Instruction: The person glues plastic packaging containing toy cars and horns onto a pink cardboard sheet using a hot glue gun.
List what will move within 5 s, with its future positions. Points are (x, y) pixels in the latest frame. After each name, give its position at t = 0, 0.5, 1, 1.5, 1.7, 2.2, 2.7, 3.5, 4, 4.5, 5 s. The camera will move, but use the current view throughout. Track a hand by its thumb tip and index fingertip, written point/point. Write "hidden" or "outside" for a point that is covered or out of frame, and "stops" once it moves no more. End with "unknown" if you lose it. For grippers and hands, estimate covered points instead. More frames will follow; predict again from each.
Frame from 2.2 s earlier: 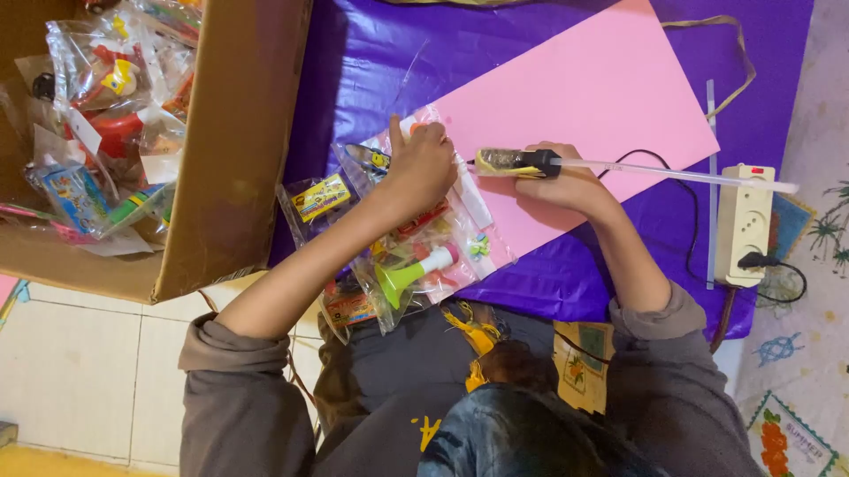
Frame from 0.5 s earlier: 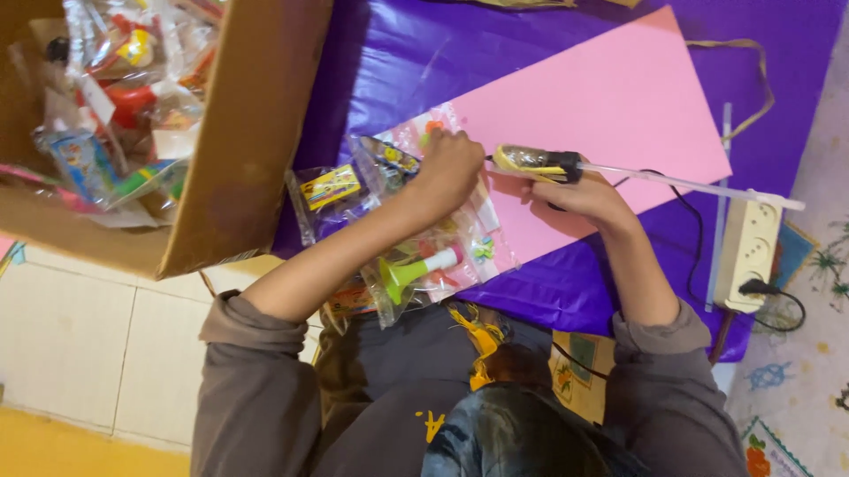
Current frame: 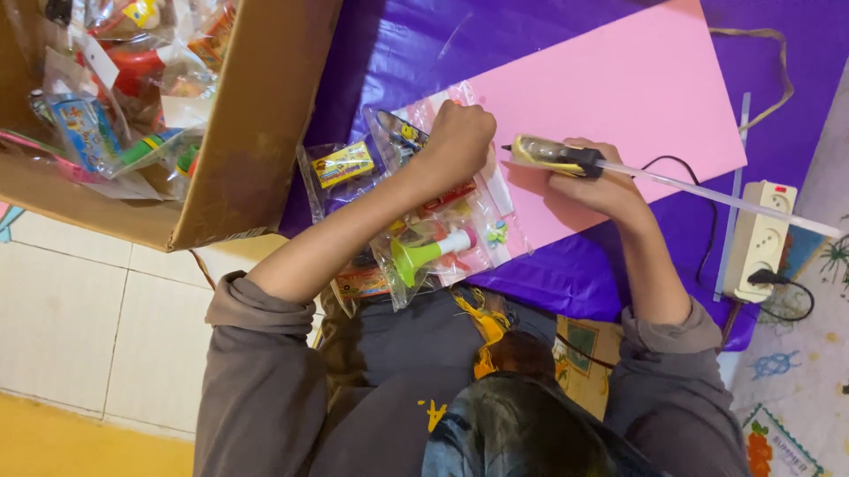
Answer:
hot glue gun: (557, 156) (544, 159) (539, 157) (539, 160) (536, 163) (526, 175) (560, 161) (572, 155) (562, 161) (557, 163) (559, 170)
left hand: (479, 145)/(479, 137) (480, 141)/(477, 136) (474, 137)/(477, 136) (476, 136)/(479, 136) (477, 137)/(480, 138) (484, 146)/(487, 144) (481, 154)/(482, 153) (483, 169)/(478, 159) (491, 167)/(481, 161) (498, 170)/(488, 164) (488, 141)/(487, 132)
right hand: (544, 185)/(556, 172) (533, 175)/(551, 176) (534, 171)/(549, 174) (537, 174)/(551, 177) (537, 183)/(548, 178) (542, 190)/(542, 172) (552, 187)/(565, 178) (568, 176)/(579, 153) (570, 182)/(573, 152) (588, 187)/(572, 150) (584, 200)/(573, 156)

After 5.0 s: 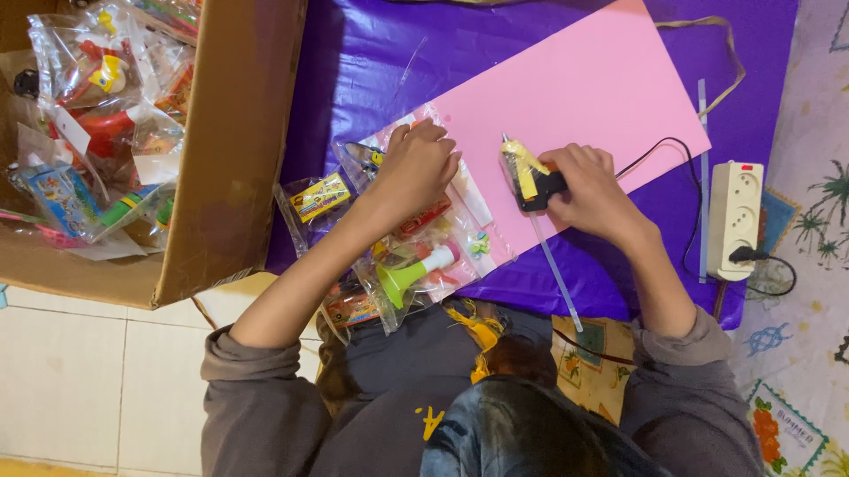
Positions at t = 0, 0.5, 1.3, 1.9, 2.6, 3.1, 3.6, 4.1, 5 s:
hot glue gun: (529, 176) (609, 189) (626, 207) (593, 191) (565, 194) (564, 198) (575, 198) (577, 209) (577, 209)
pink cardboard sheet: (548, 131) (548, 131) (548, 132) (541, 155) (522, 155) (510, 161) (512, 161) (523, 159) (523, 159)
clear packet with red toy box: (427, 219) (400, 253) stops
left hand: (455, 158)/(454, 148) (508, 147)/(505, 134) (462, 104)/(445, 75) (429, 124)/(433, 109) (487, 308)/(499, 266) (472, 301)/(487, 274) (484, 330)/(492, 291) (452, 290)/(463, 264) (318, 297)/(325, 284)
right hand: (558, 202)/(541, 161) (630, 216)/(624, 175) (639, 238)/(638, 199) (614, 216)/(605, 180) (589, 219)/(579, 179) (585, 224)/(577, 185) (603, 222)/(593, 184) (614, 207)/(601, 172) (445, 246)/(424, 217)

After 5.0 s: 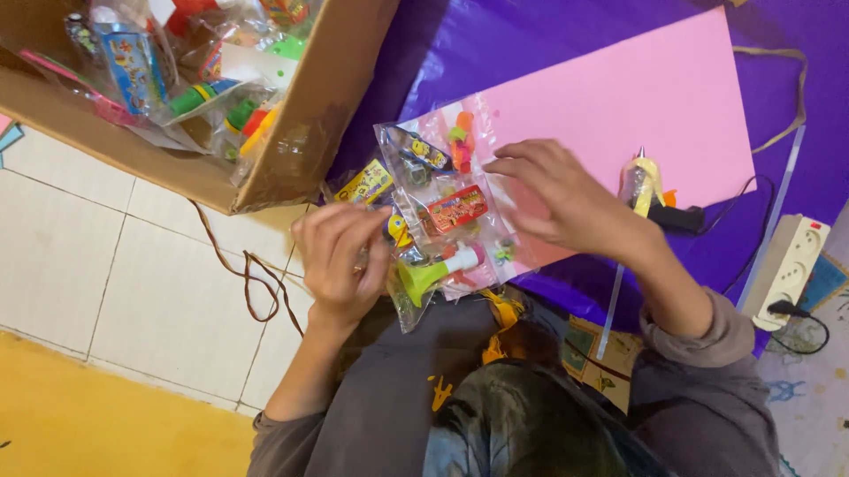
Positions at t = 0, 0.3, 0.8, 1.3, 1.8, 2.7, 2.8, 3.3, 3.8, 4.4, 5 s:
clear packet with red toy box: (458, 209) (455, 208) (472, 186) (461, 198) stops
clear packet with yellow toy camera: (259, 133) (259, 133) (259, 133) (259, 133) (259, 133) (259, 133) (259, 133) (259, 133) (248, 143) (227, 163) (288, 188)
left hand: (376, 222)/(389, 208) (397, 201)/(390, 196) (356, 218)/(354, 207) (308, 229)/(292, 226) (417, 216)/(416, 213) (276, 211)/(216, 177) (263, 180)/(209, 149) (301, 185)/(280, 189) (300, 176)/(291, 205) (318, 202)/(289, 214) (324, 184)/(269, 162)
right hand: (505, 206)/(493, 170) (474, 237)/(470, 185) (499, 208)/(492, 187) (516, 196)/(498, 183) (549, 168)/(540, 188) (483, 176)/(471, 176) (473, 167)/(454, 165) (328, 20)/(282, 23) (266, 166)/(253, 150) (218, 120)/(202, 145) (315, 190)/(291, 174)

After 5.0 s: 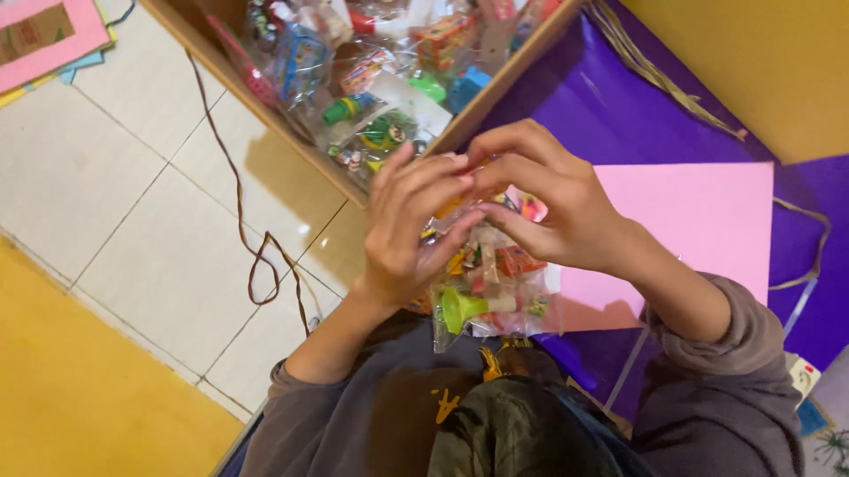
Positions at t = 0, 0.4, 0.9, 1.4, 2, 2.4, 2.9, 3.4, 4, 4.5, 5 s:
clear packet with yellow toy camera: (458, 201) (558, 218) (600, 218) (588, 248) (608, 241) (611, 216) (579, 205) (579, 197) (581, 199) stops
left hand: (484, 208)/(465, 178) (572, 233)/(578, 199) (611, 239)/(608, 178) (602, 219)/(599, 193) (641, 212)/(641, 198) (643, 202)/(646, 168) (589, 187)/(596, 163) (582, 195)/(594, 167) (588, 195)/(593, 169) (589, 200)/(590, 186) (578, 213)/(591, 187)
right hand: (480, 211)/(477, 193) (581, 204)/(585, 206) (648, 221)/(644, 226) (667, 242)/(659, 222) (647, 242)/(652, 229) (634, 229)/(643, 215) (603, 209)/(606, 199) (606, 215)/(609, 190) (609, 213)/(613, 188) (607, 214)/(610, 200) (653, 239)/(647, 208)

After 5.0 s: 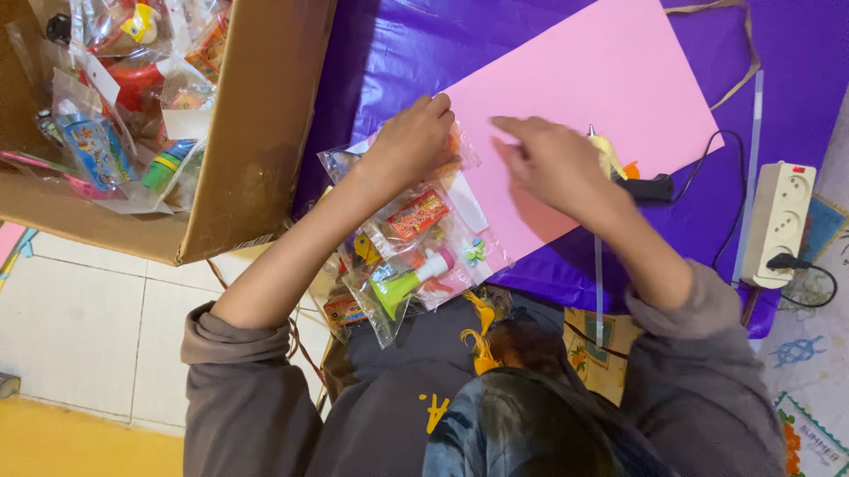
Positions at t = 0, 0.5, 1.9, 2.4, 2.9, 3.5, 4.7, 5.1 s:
hot glue gun: (614, 172) (604, 177) (527, 94) (500, 94) (501, 96) (516, 104) (496, 115) (496, 118)
left hand: (448, 158)/(445, 125) (449, 155)/(447, 122) (445, 171)/(444, 131) (447, 170)/(443, 144) (452, 168)/(456, 128) (450, 171)/(455, 130) (456, 172)/(454, 135) (457, 173)/(452, 139)
right hand: (511, 154)/(494, 124) (645, 211)/(637, 160) (495, 113)/(496, 122) (483, 108)/(474, 114) (480, 113)/(470, 114) (489, 122)/(491, 136) (497, 134)/(502, 124) (501, 138)/(503, 129)

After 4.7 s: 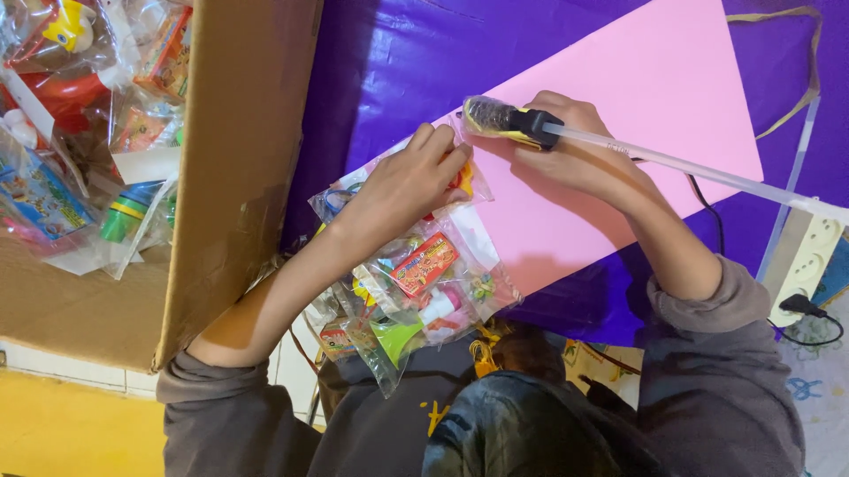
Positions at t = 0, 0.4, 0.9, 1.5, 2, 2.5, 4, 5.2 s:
hot glue gun: (512, 123) (512, 128) (510, 132) (514, 133) (518, 137) (537, 139) (547, 143) (546, 144)
clear packet with yellow toy camera: (462, 178) (462, 177) (462, 173) (464, 174) (461, 174) (460, 173) (455, 171) (448, 106)
left hand: (465, 193)/(463, 152) (466, 195)/(461, 156) (461, 191)/(459, 153) (462, 194)/(453, 159) (463, 194)/(455, 159) (463, 196)/(457, 149) (458, 194)/(452, 147) (450, 115)/(453, 104)
right hand: (514, 150)/(520, 139) (517, 155)/(521, 146) (521, 161)/(521, 144) (540, 159)/(518, 149) (528, 156)/(525, 155) (542, 169)/(547, 161) (551, 174)/(547, 163) (545, 171)/(558, 167)

